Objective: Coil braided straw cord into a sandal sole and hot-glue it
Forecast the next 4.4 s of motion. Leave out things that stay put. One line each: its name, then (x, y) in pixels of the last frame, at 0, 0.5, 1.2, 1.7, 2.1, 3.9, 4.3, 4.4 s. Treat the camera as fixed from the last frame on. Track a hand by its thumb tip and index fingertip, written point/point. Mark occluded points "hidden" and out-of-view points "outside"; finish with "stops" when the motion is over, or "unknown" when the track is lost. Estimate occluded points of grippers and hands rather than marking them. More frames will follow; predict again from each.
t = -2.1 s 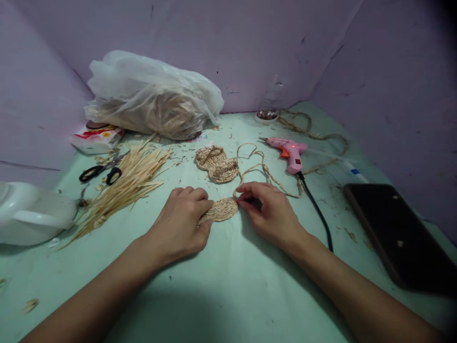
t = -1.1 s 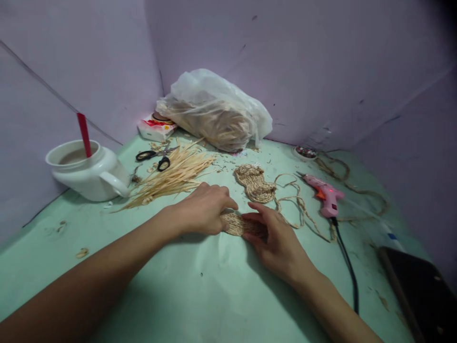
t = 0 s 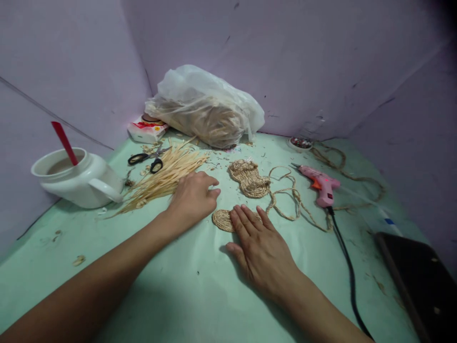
flat coiled straw sole: (228, 221) (234, 221) (233, 224) (235, 224) (240, 225) (270, 205) (252, 197) (235, 214)
left hand: (217, 189)/(217, 186) (229, 203)/(225, 185) (232, 232)/(237, 217) (233, 231)/(234, 216) (230, 227)/(236, 216) (276, 216)/(261, 222) (263, 218)/(249, 226) (247, 241)/(233, 256)
right hand: (226, 242)/(230, 214) (227, 240)/(229, 212) (245, 229)/(241, 194) (244, 231)/(244, 193) (248, 237)/(244, 222) (281, 207)/(270, 207) (257, 230)/(255, 207) (255, 235)/(250, 216)

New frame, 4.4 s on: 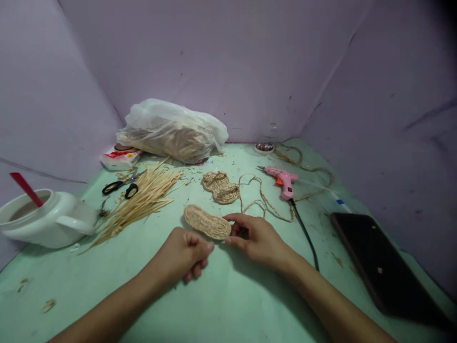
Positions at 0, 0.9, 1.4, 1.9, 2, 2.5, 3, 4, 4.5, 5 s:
flat coiled straw sole: (208, 223) (212, 236) (216, 232) (215, 232) (212, 232) (219, 233) (215, 207) (211, 228) (209, 229) (202, 234)
left hand: (217, 247)/(205, 264) (214, 243)/(220, 230) (216, 241)/(222, 232) (214, 240)/(220, 227) (211, 239)/(219, 226) (216, 241)/(226, 223) (218, 219)/(214, 228) (183, 201)/(185, 196) (196, 206)/(194, 198) unknown
right hand: (227, 239)/(222, 222) (227, 242)/(232, 244) (230, 237)/(231, 232) (235, 230)/(232, 230) (236, 229)/(232, 233) (227, 235)/(222, 219) (233, 218)/(234, 209) (222, 245)/(223, 224) (212, 253)/(225, 243) (216, 248)/(222, 237)

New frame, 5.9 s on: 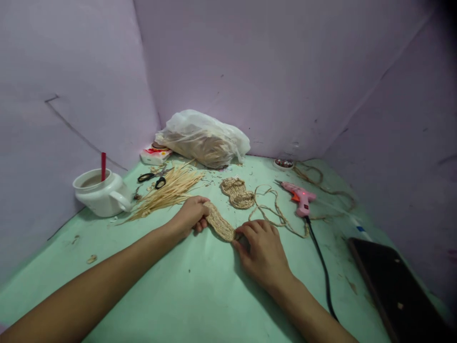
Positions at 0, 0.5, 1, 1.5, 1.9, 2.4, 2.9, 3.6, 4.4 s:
flat coiled straw sole: (218, 223) (225, 230) (223, 230) (224, 229) stops
pink hot glue gun: (300, 195) (300, 195) (300, 195) (300, 195) (300, 195) (300, 195) (300, 195) (300, 195) (306, 184)
braided straw cord: (277, 210) (279, 213) (279, 213) (279, 213) (280, 215) (281, 217) (281, 216) (285, 226) (282, 223)
left hand: (210, 212)/(212, 205) (224, 241)/(233, 225) (224, 233)/(231, 226) (223, 234)/(232, 226) (222, 231)/(231, 222) stops
right hand: (235, 241)/(234, 235) (236, 240)/(234, 235) (236, 239)/(235, 234) (239, 236)/(236, 235) (245, 241)/(242, 248) (249, 256)/(241, 257) (248, 249)/(243, 252) (259, 258)/(259, 270) (300, 194)/(304, 196)

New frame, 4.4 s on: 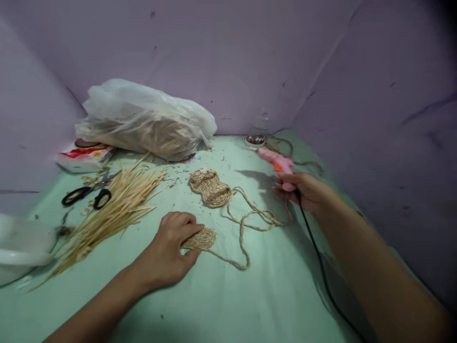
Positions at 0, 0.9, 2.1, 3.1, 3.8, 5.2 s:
pink hot glue gun: (280, 165) (262, 255) (256, 255) (255, 256) (258, 255) (261, 249)
right hand: (276, 178)/(280, 180) (269, 272)/(262, 274) (263, 272)/(249, 251) (262, 270)/(248, 249) (264, 268)/(250, 247) (266, 265)/(259, 262)

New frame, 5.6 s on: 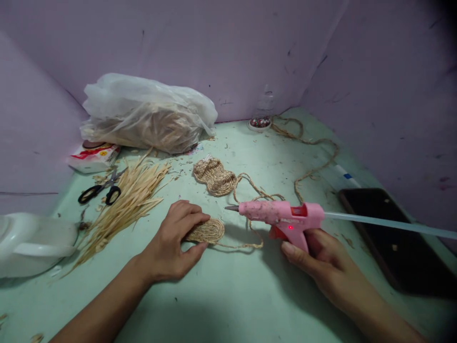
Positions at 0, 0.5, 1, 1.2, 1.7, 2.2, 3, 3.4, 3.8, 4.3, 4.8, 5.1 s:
flat coiled straw sole: (204, 232) (204, 233) (204, 234) (205, 234) (208, 238) (212, 241) (208, 234) stops
pink hot glue gun: (283, 218) (279, 225) (279, 224) (279, 224) (278, 224) (276, 226) (294, 166) (288, 155) (287, 161) stops
left hand: (203, 240)/(212, 220) (201, 242)/(210, 221) (200, 243)/(210, 222) (201, 244)/(210, 223) (203, 246)/(214, 226) (204, 250)/(217, 230) (205, 243)/(216, 224) stops
right hand: (279, 241)/(272, 239) (284, 248)/(279, 246) (284, 248)/(278, 245) (283, 247)/(276, 245) (282, 249)/(277, 246) (280, 250)/(277, 250) (291, 176)/(291, 179) (288, 158)/(288, 166) (233, 260)/(237, 248) (233, 243)/(235, 250) (232, 233)/(233, 237) (235, 229)/(232, 233)

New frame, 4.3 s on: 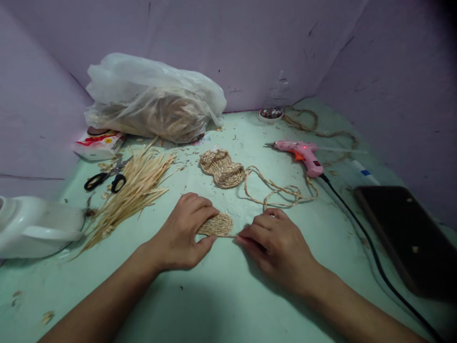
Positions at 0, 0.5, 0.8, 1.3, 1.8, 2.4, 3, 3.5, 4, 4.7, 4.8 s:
left hand: (212, 234)/(221, 216) (212, 233)/(221, 217) (212, 233)/(221, 217) (213, 235)/(220, 217) (212, 235)/(221, 218) (207, 239)/(226, 225) (207, 241)/(225, 227) (209, 237)/(225, 222) (210, 222)/(207, 197) (210, 223)/(216, 196) (210, 223)/(216, 196)
right hand: (240, 236)/(242, 243) (239, 226)/(240, 230) (242, 222)/(239, 225) (241, 217)/(236, 220) (236, 216)/(233, 219) (236, 219)/(233, 220) (232, 218)/(230, 221) (234, 220)/(228, 224) (229, 230)/(225, 232) (225, 234)/(226, 233) (224, 232)/(225, 234)

